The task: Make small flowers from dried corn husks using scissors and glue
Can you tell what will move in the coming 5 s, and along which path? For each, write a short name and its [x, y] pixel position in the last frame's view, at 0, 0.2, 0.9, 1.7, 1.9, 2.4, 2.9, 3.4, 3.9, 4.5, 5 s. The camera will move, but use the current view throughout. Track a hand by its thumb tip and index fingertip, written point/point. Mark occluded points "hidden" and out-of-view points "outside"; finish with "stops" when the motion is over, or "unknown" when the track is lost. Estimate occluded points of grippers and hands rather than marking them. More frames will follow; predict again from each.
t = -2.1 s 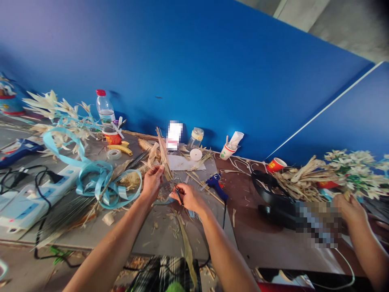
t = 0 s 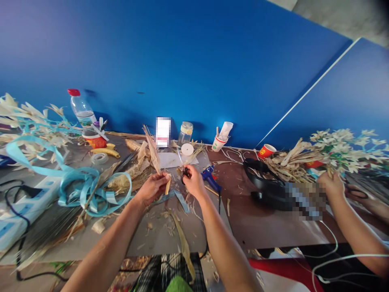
black-handled scissors: [184, 170] [188, 168] [183, 171] [185, 168] [188, 170] [173, 180] stops
small folded corn husk piece: [168, 185] [166, 175] [171, 173] [166, 175] [172, 173] [164, 169] stops
left hand: [171, 176]/[168, 178] [166, 171]/[162, 173] [170, 174]/[164, 175] [177, 184]/[175, 185] [172, 178]/[169, 179] [167, 173]/[164, 176] [166, 172]/[163, 175] [167, 172]/[164, 175] [167, 172]/[164, 175] [165, 172]/[162, 174] [164, 171]/[162, 174]
right hand: [183, 175]/[183, 167] [185, 172]/[183, 167] [179, 172]/[184, 165] [181, 172]/[184, 164] [182, 171]/[186, 163] [169, 182]/[171, 174] [169, 185]/[168, 178] stops

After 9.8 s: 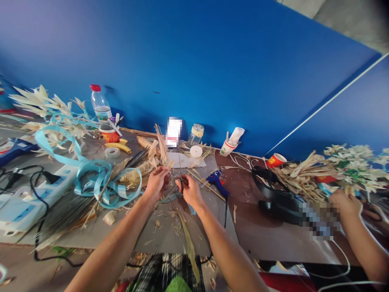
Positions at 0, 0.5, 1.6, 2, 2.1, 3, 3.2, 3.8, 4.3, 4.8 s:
small folded corn husk piece: [170, 165] [173, 165] [174, 168] [175, 167] [175, 167] [175, 167] [175, 167] [176, 165] [179, 168] [180, 169]
left hand: [172, 168]/[168, 172] [174, 169]/[172, 171] [177, 171]/[174, 174] [177, 171]/[174, 174] [177, 171]/[174, 174] [177, 171]/[174, 173] [176, 171]/[173, 173] [175, 170]/[172, 172] [178, 172]/[176, 174] [179, 173]/[177, 176]
right hand: [176, 181]/[178, 180] [180, 179]/[181, 177] [175, 185]/[175, 179] [176, 184]/[175, 179] [176, 184]/[175, 179] [176, 184]/[175, 180] [177, 184]/[176, 180] [182, 182]/[184, 173] [184, 182]/[189, 171] [183, 183]/[186, 173]

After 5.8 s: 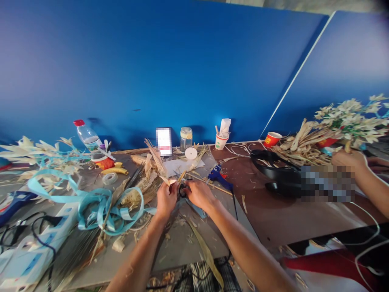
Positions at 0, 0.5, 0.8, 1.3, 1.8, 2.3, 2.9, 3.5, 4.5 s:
small folded corn husk piece: [171, 182] [172, 180] [178, 178] [182, 180] [188, 184] [185, 180] stops
left hand: [177, 183]/[178, 184] [180, 183]/[181, 186] [181, 183]/[183, 179] [186, 186]/[191, 192] [190, 190]/[192, 194] [184, 184]/[185, 188] [185, 186]/[185, 191] [186, 186]/[186, 184] [186, 185]/[186, 183]
right hand: [185, 189]/[184, 184] [185, 177]/[185, 176] [189, 174]/[190, 181] [197, 169]/[195, 174] [196, 177]/[194, 182] [198, 171]/[196, 174] [189, 174]/[188, 179] stops

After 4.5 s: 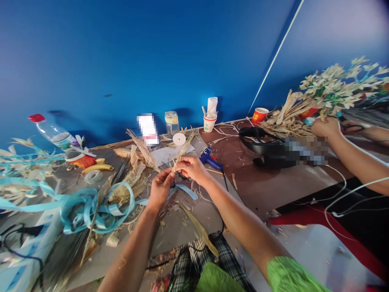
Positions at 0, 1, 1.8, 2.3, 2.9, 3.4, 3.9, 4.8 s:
small folded corn husk piece: [174, 168] [173, 171] [176, 171] [176, 168] [175, 169] [160, 165] [169, 167] [163, 167]
left hand: [174, 174]/[175, 171] [174, 175]/[172, 174] [173, 177]/[172, 174] [172, 177]/[171, 175] [174, 174]/[173, 173] [164, 168]/[166, 168] [172, 171]/[172, 174] [167, 171]/[166, 174]
right hand: [176, 163]/[178, 168] [176, 164]/[177, 169] [179, 161]/[184, 168] [190, 150]/[193, 157] [179, 160]/[180, 166] [182, 156]/[185, 161] [178, 159]/[178, 166] [192, 161]/[190, 160]

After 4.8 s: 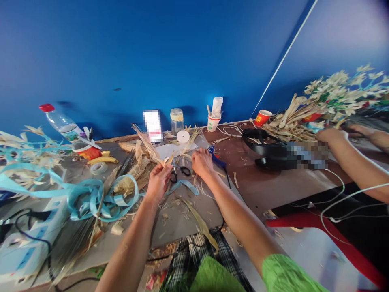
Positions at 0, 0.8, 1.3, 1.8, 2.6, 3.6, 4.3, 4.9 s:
small folded corn husk piece: [168, 161] [172, 163] [173, 164] [174, 169] [168, 162] [166, 164] [175, 172] [166, 164]
left hand: [172, 165]/[170, 168] [176, 165]/[175, 168] [179, 167]/[177, 170] [178, 170]/[175, 174] [173, 165]/[171, 170] [169, 165]/[166, 171] [178, 172]/[177, 174] [172, 165]/[169, 172]
right hand: [195, 158]/[193, 158] [176, 165]/[176, 169] [179, 163]/[184, 172] [179, 164]/[187, 175] [183, 153]/[184, 165] [200, 142]/[201, 159] [177, 161]/[188, 176] [187, 152]/[189, 152]

